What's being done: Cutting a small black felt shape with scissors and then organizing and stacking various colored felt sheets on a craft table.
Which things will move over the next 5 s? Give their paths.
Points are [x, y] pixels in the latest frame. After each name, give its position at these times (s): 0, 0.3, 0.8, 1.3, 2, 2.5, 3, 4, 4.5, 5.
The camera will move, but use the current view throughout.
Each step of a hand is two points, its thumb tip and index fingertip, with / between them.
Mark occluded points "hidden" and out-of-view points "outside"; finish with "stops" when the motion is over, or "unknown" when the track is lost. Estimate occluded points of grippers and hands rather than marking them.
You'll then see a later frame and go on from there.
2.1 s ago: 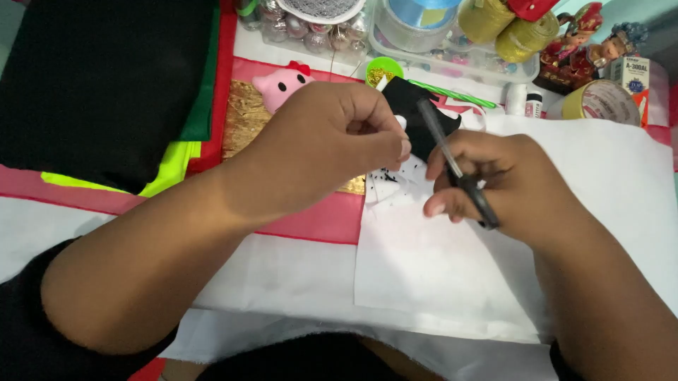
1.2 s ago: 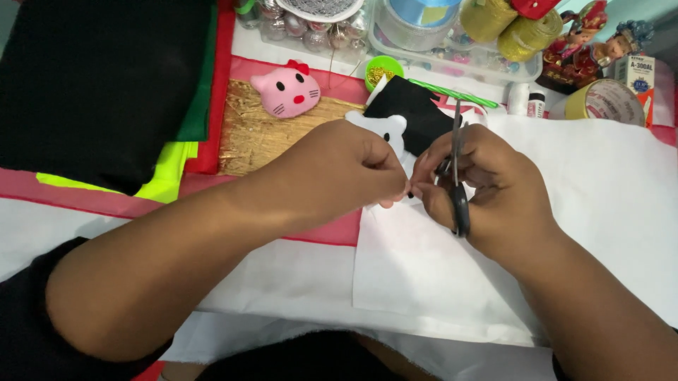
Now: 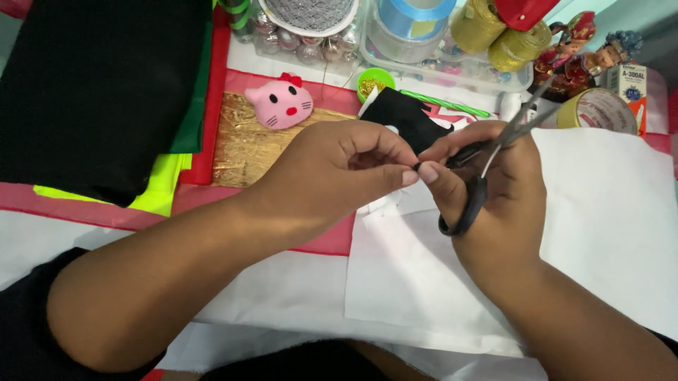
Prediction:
black-handled scissors: [494, 152] [425, 179] [421, 183] [419, 186] [418, 184] [418, 184] [415, 184] [475, 150] [491, 179] [496, 163]
small black felt oval: [416, 167] [402, 147] [410, 151] [406, 151] [401, 151] [400, 151] [395, 147] [413, 184] [420, 178] [418, 177]
left hand: [415, 173]/[414, 172] [394, 149]/[396, 148] [403, 156]/[400, 172] [397, 155]/[394, 172] [384, 156]/[391, 168] [377, 157]/[390, 163] [378, 149]/[386, 158] [377, 175]/[383, 196] [411, 179]/[418, 190] [416, 182]/[417, 200]
right hand: [421, 162]/[451, 147] [392, 218]/[401, 193] [394, 227]/[400, 196] [397, 231]/[399, 197] [387, 223]/[401, 197] [384, 222]/[400, 196] [383, 223]/[399, 198] [419, 176]/[445, 159] [430, 180]/[458, 170] [437, 185]/[464, 161]

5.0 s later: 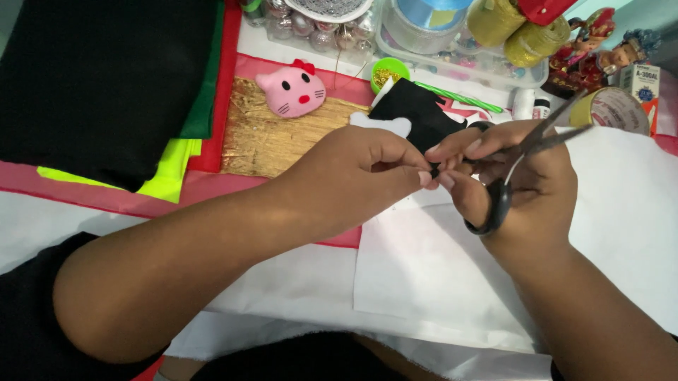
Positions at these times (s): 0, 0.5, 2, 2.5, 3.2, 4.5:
black-handled scissors: [517, 159] [511, 180] [439, 175] [436, 174] [434, 170] [428, 174]
small black felt oval: [434, 170] [432, 185] [434, 135] [432, 137] [431, 139] [414, 131]
left hand: [432, 175]/[432, 194] [427, 179]/[436, 199] [424, 141]/[422, 156] [421, 145]/[419, 156] [419, 147]/[418, 160] [391, 137]/[396, 148]
right hand: [454, 179]/[483, 155] [449, 194]/[471, 170] [413, 216]/[416, 187] [401, 207]/[412, 183] [395, 203]/[410, 188] [388, 205]/[409, 186]

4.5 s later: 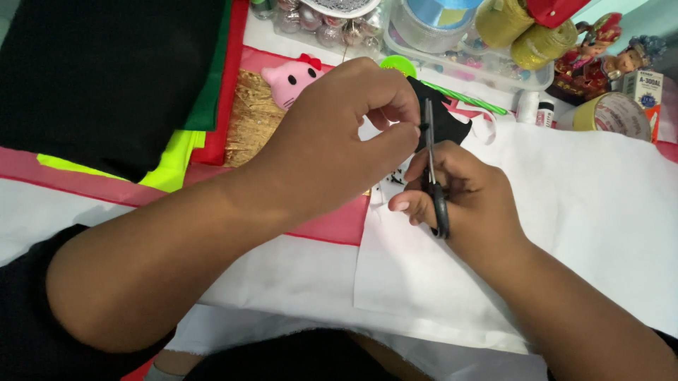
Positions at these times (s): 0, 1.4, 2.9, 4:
black-handled scissors: [432, 171] [435, 175] [454, 189] [462, 184]
small black felt oval: [423, 127] [426, 140] [426, 157] hidden
left hand: [399, 132]/[404, 144] [403, 141]/[403, 157] [409, 156]/[405, 167] [407, 154]/[398, 167]
right hand: [392, 202]/[413, 183] [400, 211]/[414, 187] [430, 230]/[435, 199] [442, 228]/[438, 196]

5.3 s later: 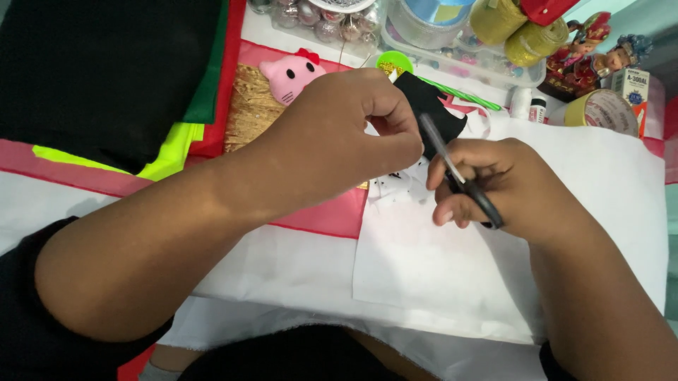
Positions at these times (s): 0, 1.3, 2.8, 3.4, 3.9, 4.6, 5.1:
black-handled scissors: [453, 174] [445, 180] [443, 178] [444, 174] [441, 177] [475, 169] [503, 141]
small black felt oval: hidden [446, 143] [441, 141] [440, 140] [441, 139] [433, 134] [434, 167]
left hand: [409, 147]/[399, 159] [433, 155]/[430, 162] [423, 149]/[422, 161] [422, 148]/[420, 156] [423, 148]/[418, 155] [421, 137]/[418, 145] [426, 169]/[423, 180]
right hand: [433, 217]/[434, 191] [428, 223]/[425, 199] [412, 217]/[414, 191] [409, 213]/[420, 196] [413, 217]/[422, 198] [426, 199]/[437, 175] [436, 165]/[469, 148]

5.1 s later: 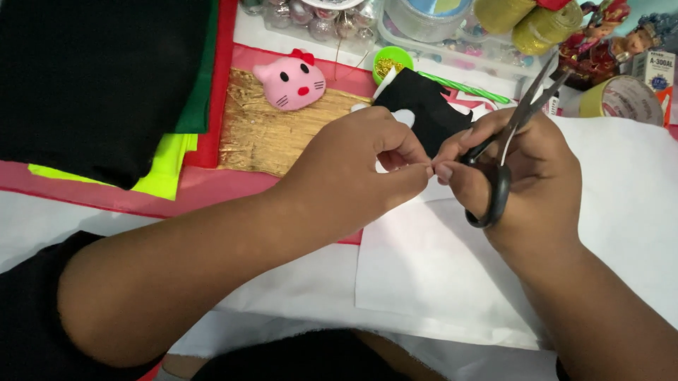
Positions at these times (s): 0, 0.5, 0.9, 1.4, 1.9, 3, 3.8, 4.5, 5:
black-handled scissors: [506, 140] [519, 129] [520, 144] [514, 153] [522, 147] [436, 175] stops
small black felt oval: [433, 169] [439, 167] [441, 169] [436, 166] [443, 164] [430, 129] [428, 129] [425, 130] [422, 134]
left hand: [424, 172]/[422, 183] [419, 162]/[428, 176] [435, 171]/[433, 175] [421, 168]/[419, 176] [432, 168]/[436, 171] [420, 134]/[413, 147] [414, 134]/[406, 147] [408, 135]/[404, 148] [403, 136]/[400, 149]
right hand: [436, 167]/[470, 149] [442, 160]/[484, 138] [448, 156]/[482, 146] [444, 168]/[479, 152] [450, 166]/[485, 149] [405, 215]/[413, 200] [403, 207]/[412, 189] [399, 208]/[410, 190] [398, 210]/[410, 191]

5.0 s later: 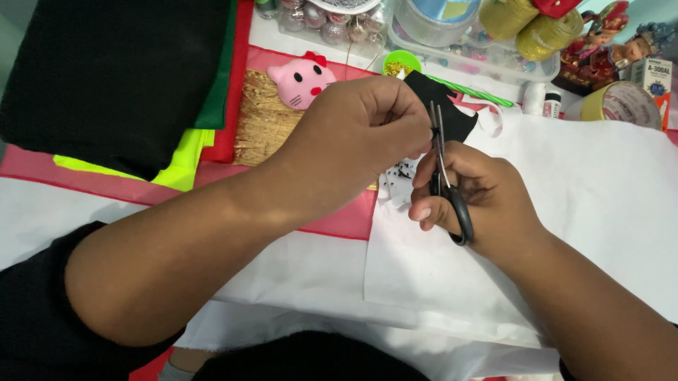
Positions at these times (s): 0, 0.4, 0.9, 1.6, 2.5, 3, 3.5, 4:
black-handled scissors: [442, 171] [440, 172] [499, 155] [500, 137] [516, 126] [516, 126] [491, 130] [486, 127]
small black felt oval: [435, 132] [431, 137] hidden hidden [381, 133] stops
left hand: [418, 135]/[415, 146] [414, 136]/[415, 145] [415, 135]/[409, 147] [401, 146]/[401, 161] [360, 131]/[358, 148] [356, 129]/[382, 137] [357, 131]/[373, 147] [332, 143]/[354, 131]
right hand: [409, 207]/[420, 189] [409, 211]/[422, 191] [447, 190]/[462, 166] [446, 164]/[468, 145] [457, 153]/[480, 138] [453, 153]/[476, 141] [451, 158]/[493, 154] [460, 148]/[470, 132]

